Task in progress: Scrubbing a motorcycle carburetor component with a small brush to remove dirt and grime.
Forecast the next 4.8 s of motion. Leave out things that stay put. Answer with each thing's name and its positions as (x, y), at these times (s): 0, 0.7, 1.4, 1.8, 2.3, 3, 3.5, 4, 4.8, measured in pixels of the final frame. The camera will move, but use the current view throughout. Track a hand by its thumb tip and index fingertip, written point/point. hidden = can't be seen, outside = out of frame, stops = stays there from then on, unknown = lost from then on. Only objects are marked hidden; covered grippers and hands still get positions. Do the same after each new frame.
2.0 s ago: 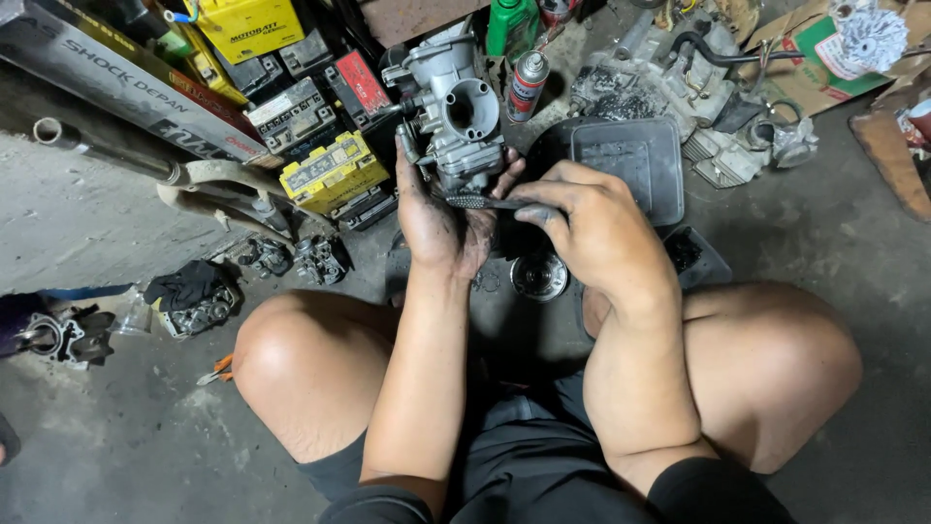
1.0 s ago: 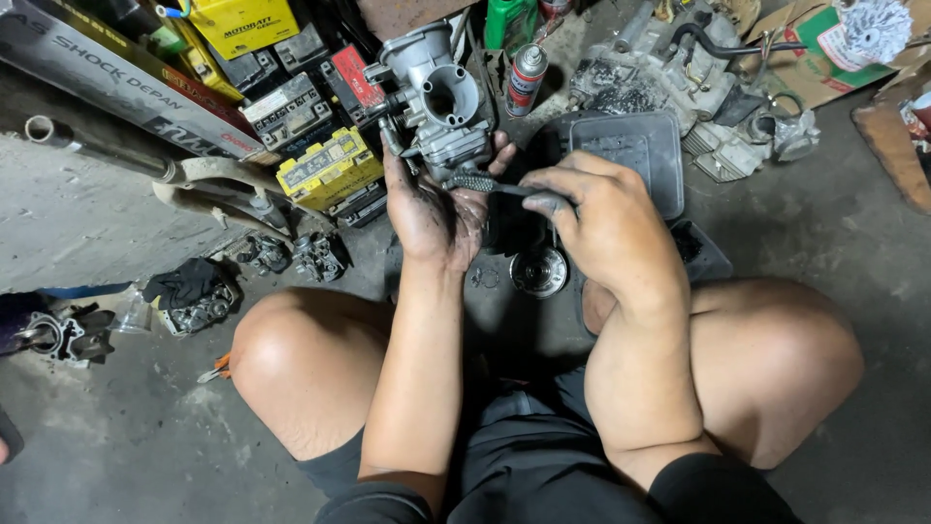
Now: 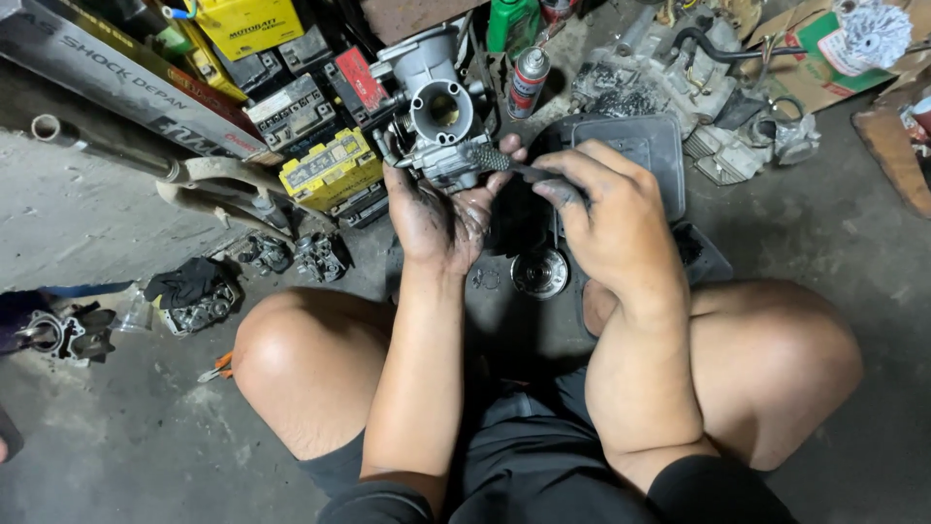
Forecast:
silver metal carburetor: (439, 114) (423, 129) (412, 135) (416, 147) (417, 148) (403, 132) (423, 109) (441, 109) (442, 110)
small dark toothbrush: (532, 173) (544, 175) (535, 177) (533, 176) (529, 190) (527, 197) (523, 191) (512, 201) (543, 187)
left hand: (381, 141)/(448, 124) (376, 151)/(441, 122) (388, 149)/(443, 111) (392, 142)/(446, 112) (399, 139)/(457, 121) (383, 152)/(429, 94) (386, 144)/(439, 93) (393, 146)/(442, 108) (383, 128)/(446, 108)
right hand: (538, 182)/(533, 171) (554, 186)/(550, 181) (550, 191)/(543, 182) (548, 191)/(540, 183) (538, 205)/(529, 199) (553, 216)/(539, 195) (552, 207)/(535, 184) (527, 210)/(519, 198) (555, 199)/(547, 186)

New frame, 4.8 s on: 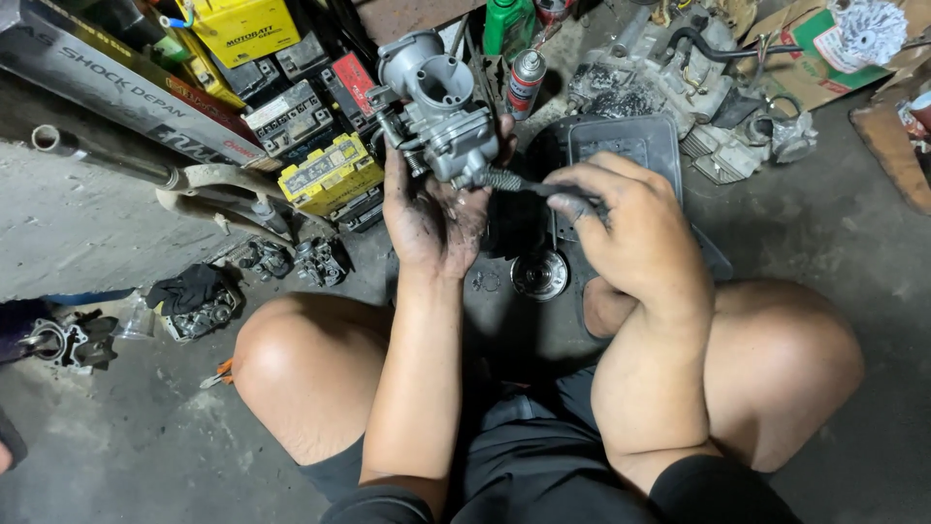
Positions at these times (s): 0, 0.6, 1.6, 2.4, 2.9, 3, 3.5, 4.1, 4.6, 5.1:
silver metal carburetor: (439, 114) (441, 109) (425, 114) (441, 116) (491, 108) (502, 108) (438, 126) (421, 128) (394, 127) (405, 128)
small dark toothbrush: (541, 189) (524, 194) (531, 191) (574, 138) (592, 127) (608, 120) (562, 132) (535, 150) (515, 163) (511, 179)
left hand: (381, 132)/(444, 112) (399, 139)/(438, 124) (424, 121)/(365, 122) (429, 141)/(383, 128) (440, 158)/(422, 124) (443, 158)/(430, 123) (388, 144)/(418, 112) (360, 168)/(404, 154) (335, 157)/(378, 123) (365, 125)/(376, 127)
right hand: (553, 200)/(545, 188) (538, 203)/(532, 197) (543, 201)/(540, 186) (541, 197)/(546, 175) (532, 165)/(535, 144) (534, 160)/(537, 138) (571, 146)/(556, 137) (512, 192)/(505, 184) (537, 164)/(531, 162) (541, 176)/(522, 182)

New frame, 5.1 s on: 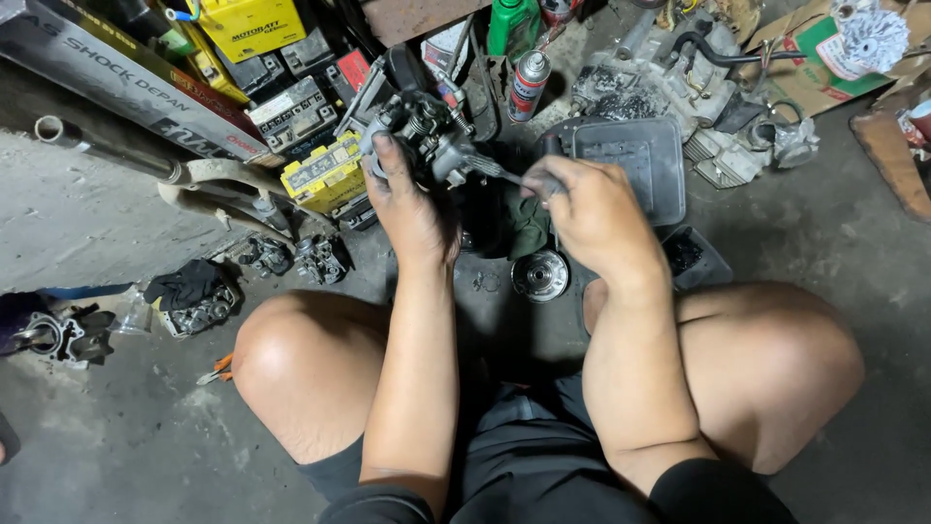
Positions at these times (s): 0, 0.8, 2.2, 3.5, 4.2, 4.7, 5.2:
silver metal carburetor: (412, 127) (420, 121) (453, 122) (471, 110) (482, 120) (480, 126) (475, 131)
small dark toothbrush: (515, 179) (527, 184) (534, 177) (544, 198) (544, 176) (540, 195) (555, 172)
left hand: (373, 123)/(382, 125) (395, 128)/(370, 141) (405, 112)/(409, 118) (432, 111)/(423, 102) (442, 116)/(441, 103) (436, 118)/(441, 107) (431, 126)/(438, 96)
right hand: (545, 177)/(526, 183) (552, 170)/(543, 183) (551, 172)/(546, 184) (568, 182)/(556, 192) (560, 168)/(554, 179) (560, 188)/(557, 200) (573, 166)/(558, 189)

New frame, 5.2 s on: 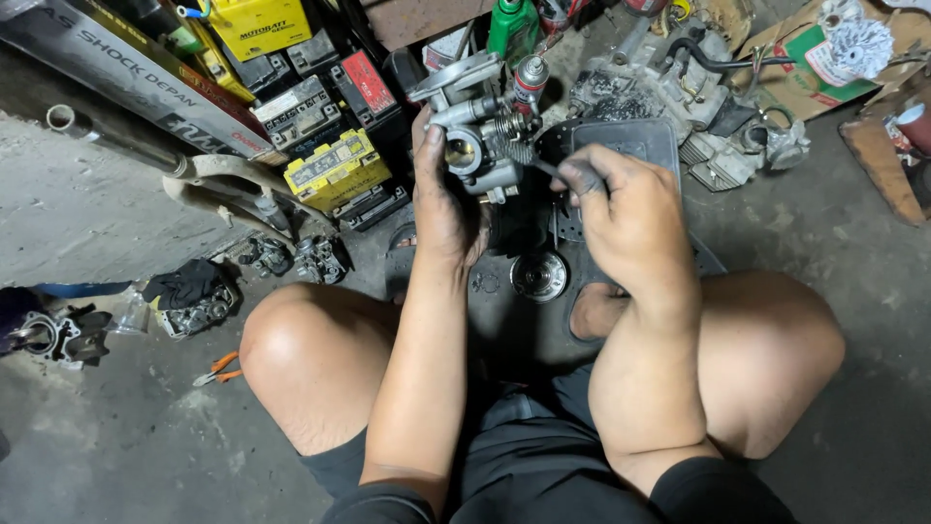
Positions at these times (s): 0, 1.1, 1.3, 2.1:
silver metal carburetor: (474, 131) (454, 119) (450, 112) (472, 124)
left hand: (431, 125)/(438, 97) (392, 119)/(409, 92) (400, 131)/(404, 94) (434, 132)/(441, 105)
right hand: (570, 165)/(555, 187) (572, 167)/(563, 191) (577, 165)/(575, 169) (477, 200)/(504, 175)

